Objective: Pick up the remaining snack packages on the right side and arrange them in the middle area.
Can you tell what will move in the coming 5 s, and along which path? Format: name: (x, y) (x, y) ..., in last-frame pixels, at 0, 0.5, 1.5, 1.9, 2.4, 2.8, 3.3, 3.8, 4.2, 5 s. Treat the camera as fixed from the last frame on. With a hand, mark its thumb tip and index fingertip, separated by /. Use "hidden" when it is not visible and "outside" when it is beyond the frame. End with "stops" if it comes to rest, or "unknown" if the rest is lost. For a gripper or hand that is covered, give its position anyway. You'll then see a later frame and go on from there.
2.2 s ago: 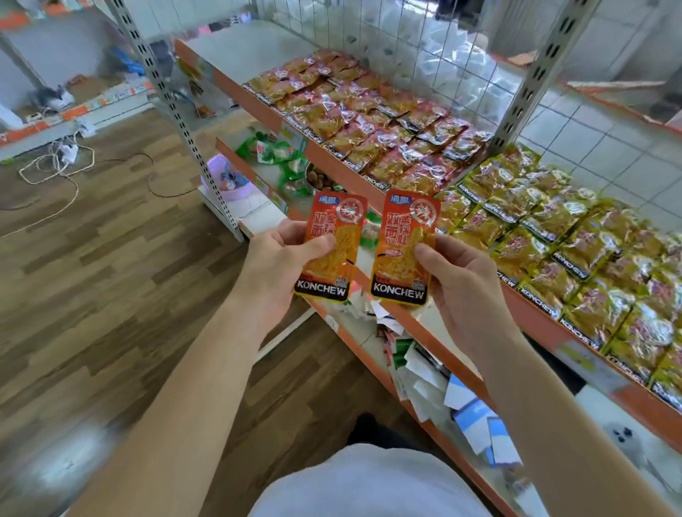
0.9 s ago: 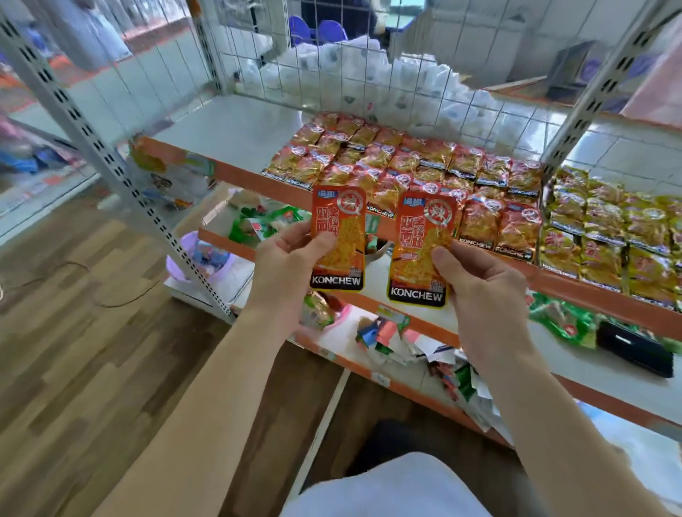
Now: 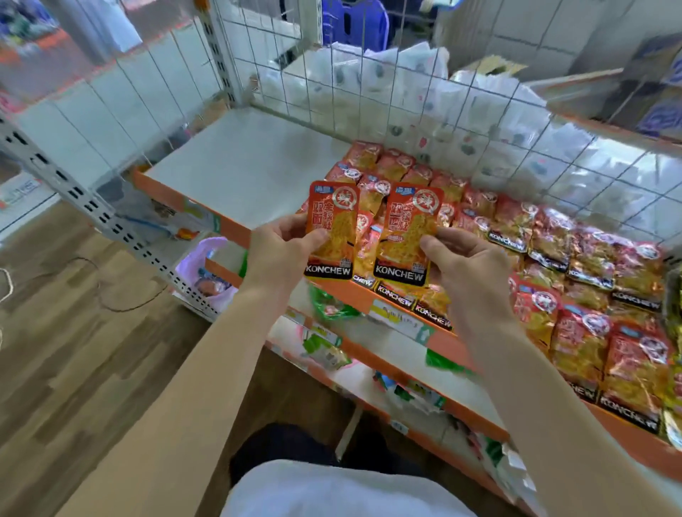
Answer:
red KONCHEW snack packet: (331, 230) (297, 155) (328, 154) (332, 143) stops
red KONCHEW snack packet: (407, 235) (355, 179) (334, 162) (323, 151) (318, 166) stops
left hand: (327, 232)/(324, 221) (293, 157)/(290, 150) (327, 145)/(320, 151) (296, 136)/(304, 140) (315, 167)/(327, 148) (315, 174)/(325, 153) (317, 164)/(330, 146) (321, 171)/(330, 143) (318, 149)/(323, 133) (626, 362)/(603, 258)
right hand: (420, 235)/(427, 229) (365, 179)/(369, 173) (342, 157)/(349, 156) (330, 145)/(334, 147) (341, 167)/(348, 154) (334, 174)/(348, 155) (335, 175)/(344, 154) (335, 177)/(345, 155) (342, 162)/(369, 146) (645, 356)/(678, 302)

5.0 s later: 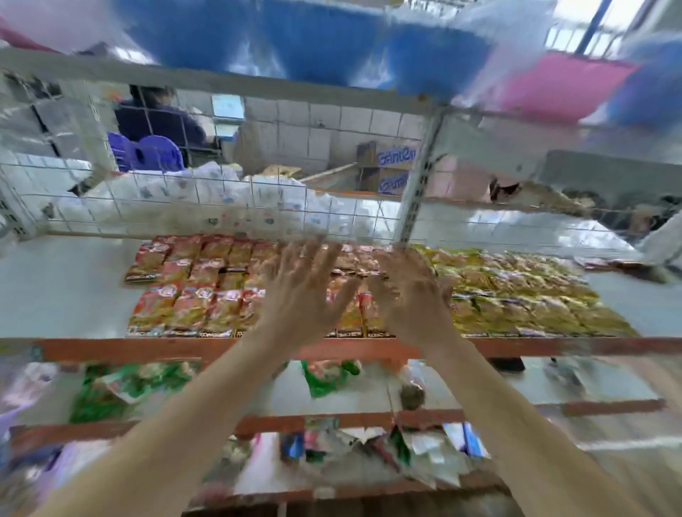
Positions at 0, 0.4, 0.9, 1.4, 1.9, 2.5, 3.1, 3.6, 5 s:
left hand: (355, 278)/(337, 243) (423, 317)/(404, 271) (421, 325)/(415, 287) (422, 317)/(417, 291) (512, 344)/(499, 314) (634, 360)/(613, 322) (623, 318)/(603, 290) (625, 310)/(612, 283) (609, 277)/(592, 259)
right hand: (367, 277)/(372, 250) (433, 308)/(439, 277) (433, 315)/(442, 289) (441, 311)/(448, 291) (531, 332)/(530, 307) (655, 351)/(646, 326) (635, 319)/(629, 299) (635, 310)/(632, 294) (648, 281)/(640, 261)

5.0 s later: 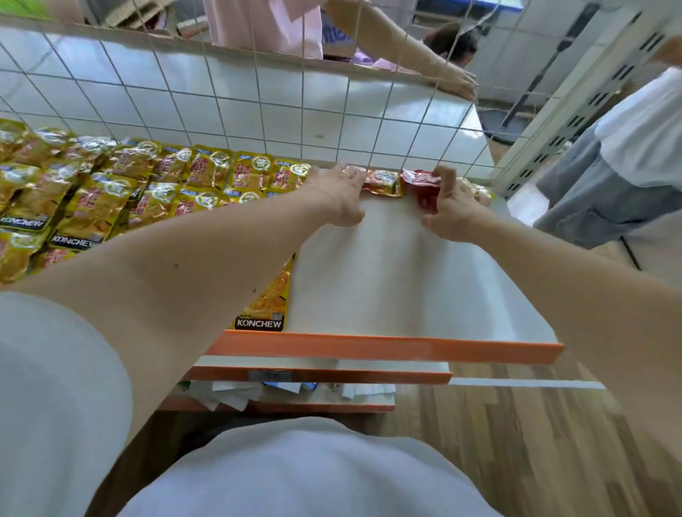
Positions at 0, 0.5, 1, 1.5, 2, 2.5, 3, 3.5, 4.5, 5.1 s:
red KONCHEW snack packet: (372, 181) (376, 213) (358, 204) (239, 217) (16, 305) outside outside outside outside outside
red KONCHEW snack packet: (428, 184) (426, 183) (409, 186) (341, 221) (119, 290) outside outside outside hidden hidden
left hand: (360, 205)/(359, 170) (354, 220)/(359, 208) (339, 205)/(336, 217) (237, 238)/(213, 224) outside outside outside outside outside outside
right hand: (429, 218)/(436, 181) (423, 201)/(442, 187) (418, 192)/(416, 190) (345, 228)/(337, 220) (149, 291)/(139, 282) outside outside outside outside outside

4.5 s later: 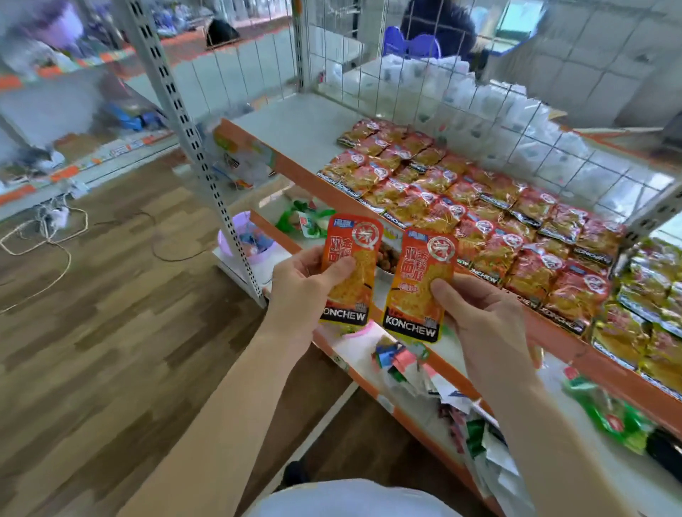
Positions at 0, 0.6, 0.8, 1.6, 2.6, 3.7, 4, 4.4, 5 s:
red KONCHEW snack packet: (350, 269) (304, 234) (303, 214) (312, 154) (340, 152) (346, 138) stops
red KONCHEW snack packet: (420, 284) (354, 247) (353, 225) (358, 155) (330, 137) (321, 159) stops
left hand: (352, 260)/(351, 250) (308, 225)/(309, 218) (306, 205)/(305, 198) (312, 146)/(316, 143) (340, 143)/(334, 143) (344, 144)/(356, 136) (345, 145)/(356, 135) (359, 126)/(363, 116) (383, 134)/(399, 129)
right hand: (433, 282)/(429, 277) (373, 251)/(374, 246) (372, 229)/(372, 224) (369, 161)/(370, 157) (339, 143)/(338, 137) (342, 152)/(362, 152) (342, 152)/(363, 151) (369, 131)/(393, 125) (381, 145)/(403, 135)

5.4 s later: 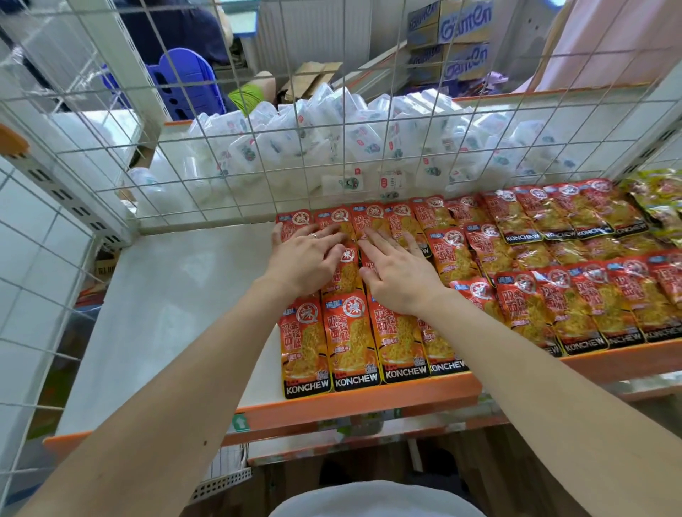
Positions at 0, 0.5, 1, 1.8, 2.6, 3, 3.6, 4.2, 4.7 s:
left hand: (342, 241)/(346, 227) (315, 254)/(314, 232) (376, 270)/(371, 240) outside outside outside outside outside outside
right hand: (361, 264)/(360, 233) (372, 263)/(367, 231) (416, 278)/(423, 239) outside outside outside outside outside outside

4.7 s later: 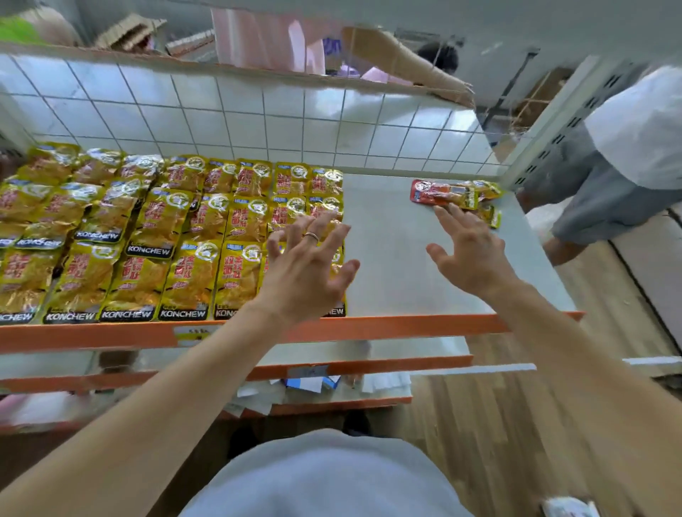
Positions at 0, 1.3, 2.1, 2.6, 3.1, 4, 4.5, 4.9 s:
red KONCHEW snack packet: (443, 194) (453, 171) (398, 252) (350, 260) (152, 320) outside outside outside
red KONCHEW snack packet: hidden (483, 245) (466, 239) (452, 229) (256, 287) outside outside outside
left hand: (353, 262)/(347, 225) (435, 233)/(417, 219) (398, 250)/(401, 247) (344, 258)/(350, 255) (124, 325)/(122, 323) outside outside outside
right hand: (430, 244)/(439, 206) (503, 190)/(488, 195) (474, 240)/(468, 232) (441, 224)/(444, 210) (264, 279)/(260, 266) outside outside outside

